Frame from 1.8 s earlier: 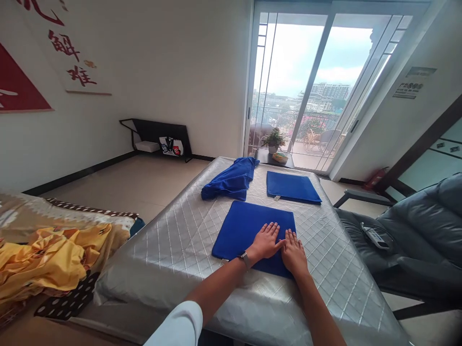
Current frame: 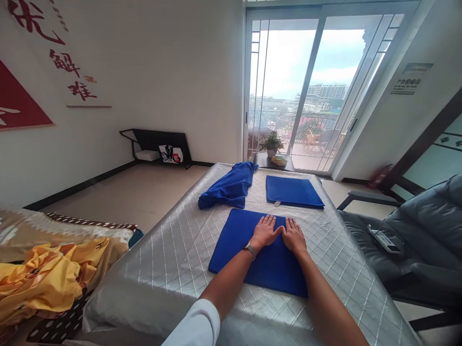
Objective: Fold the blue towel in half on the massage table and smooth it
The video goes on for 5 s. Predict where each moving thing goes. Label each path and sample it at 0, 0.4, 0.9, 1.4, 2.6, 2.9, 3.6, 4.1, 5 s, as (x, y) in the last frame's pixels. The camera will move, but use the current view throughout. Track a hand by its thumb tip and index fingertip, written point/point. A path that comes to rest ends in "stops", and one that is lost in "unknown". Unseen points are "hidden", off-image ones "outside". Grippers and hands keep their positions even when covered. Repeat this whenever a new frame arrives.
left hand: (280, 226)/(275, 216) (247, 217)/(236, 208) (247, 216)/(237, 207) (287, 236)/(280, 225) (253, 238)/(246, 224) (289, 274)/(285, 251) (240, 270)/(233, 246) unknown
right hand: (283, 227)/(287, 219) (283, 226)/(287, 218) (284, 235)/(289, 226) (285, 237)/(289, 227) (287, 271)/(292, 255) (288, 271)/(292, 256) (288, 271)/(293, 255) (283, 248)/(287, 236) (283, 247)/(288, 236)

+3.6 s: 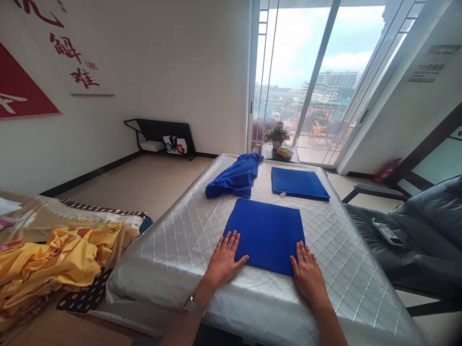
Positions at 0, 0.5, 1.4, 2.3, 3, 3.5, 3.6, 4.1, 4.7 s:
right hand: (293, 258)/(298, 244) (288, 236)/(293, 225) (288, 236)/(293, 225) (288, 215)/(293, 208) (288, 216)/(293, 209) (288, 216)/(293, 209) (288, 216)/(293, 208) (288, 223)/(293, 215) (289, 226)/(293, 216)

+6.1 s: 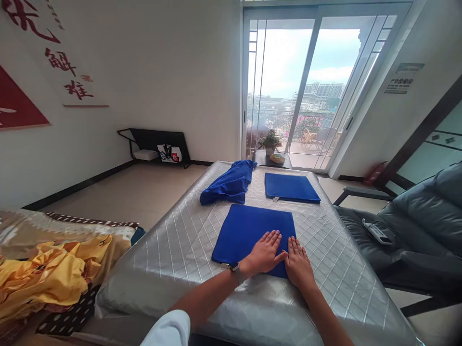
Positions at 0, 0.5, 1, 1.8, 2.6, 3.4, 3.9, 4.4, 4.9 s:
left hand: (284, 252)/(280, 235) (256, 268)/(256, 246) (254, 266)/(248, 246) (235, 254)/(229, 236) (240, 252)/(230, 233) (247, 231)/(240, 219) (241, 229)/(231, 218) (243, 229)/(233, 218) (284, 221)/(280, 214)

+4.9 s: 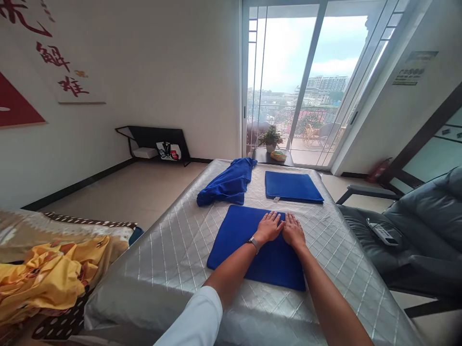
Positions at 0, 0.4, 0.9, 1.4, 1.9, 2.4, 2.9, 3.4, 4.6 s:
left hand: (286, 224)/(281, 215) (245, 215)/(238, 207) (263, 215)/(256, 207) (264, 218)/(259, 209) (238, 222)/(233, 212) (286, 261)/(283, 242) (227, 273)/(231, 251) (221, 271)/(223, 271) (217, 272)/(225, 266)
right hand: (283, 223)/(287, 214) (282, 222)/(287, 214) (282, 222)/(287, 214) (283, 222)/(287, 214) (285, 226)/(285, 216) (283, 260)/(286, 245) (283, 262)/(285, 247) (294, 287)/(289, 286) (298, 291)/(293, 281)

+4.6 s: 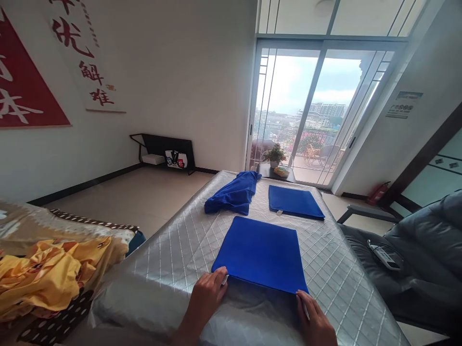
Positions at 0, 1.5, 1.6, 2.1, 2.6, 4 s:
folded blue towel with white tag: (262, 252) (305, 271) (299, 264) (304, 178) (294, 199) (294, 201)
left hand: (221, 279)/(229, 273) (251, 221)/(253, 218) (261, 208)/(262, 208) (279, 174)/(280, 172) (275, 210)/(277, 209) (285, 217)/(285, 209)

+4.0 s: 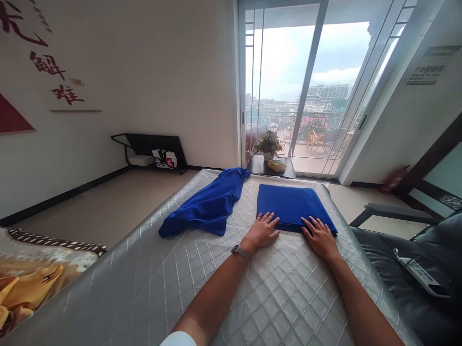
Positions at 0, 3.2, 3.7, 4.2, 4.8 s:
long blue towel: (207, 205) outside outside outside (250, 318)
left hand: (280, 231)/(280, 219) (158, 323)/(163, 322) outside (99, 286)/(113, 278) (174, 236)/(180, 236)

